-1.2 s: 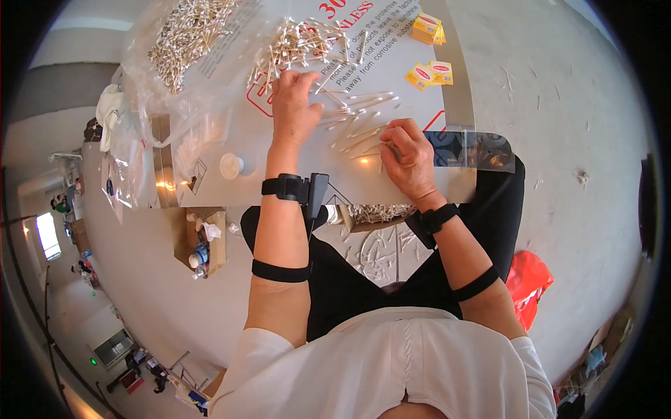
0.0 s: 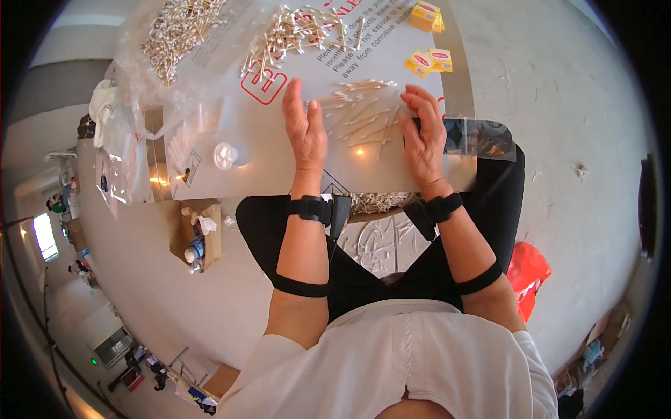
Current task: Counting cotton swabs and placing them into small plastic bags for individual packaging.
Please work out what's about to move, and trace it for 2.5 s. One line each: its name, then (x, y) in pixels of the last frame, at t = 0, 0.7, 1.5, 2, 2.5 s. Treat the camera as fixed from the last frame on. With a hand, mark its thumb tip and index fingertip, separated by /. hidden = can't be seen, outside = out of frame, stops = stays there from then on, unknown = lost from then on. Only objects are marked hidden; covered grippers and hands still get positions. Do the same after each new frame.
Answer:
small bunch of cotton swabs: (362, 111) (374, 119) (366, 118) (371, 123) (372, 126)
left hand: (315, 99)/(297, 80) (387, 161)/(365, 109) (367, 154)/(367, 148) (386, 146)/(357, 109) (384, 153)/(355, 114)
right hand: (404, 116)/(404, 99) (427, 91)/(420, 79) (399, 104)/(403, 106) (381, 92)/(386, 91) (375, 91)/(374, 87)

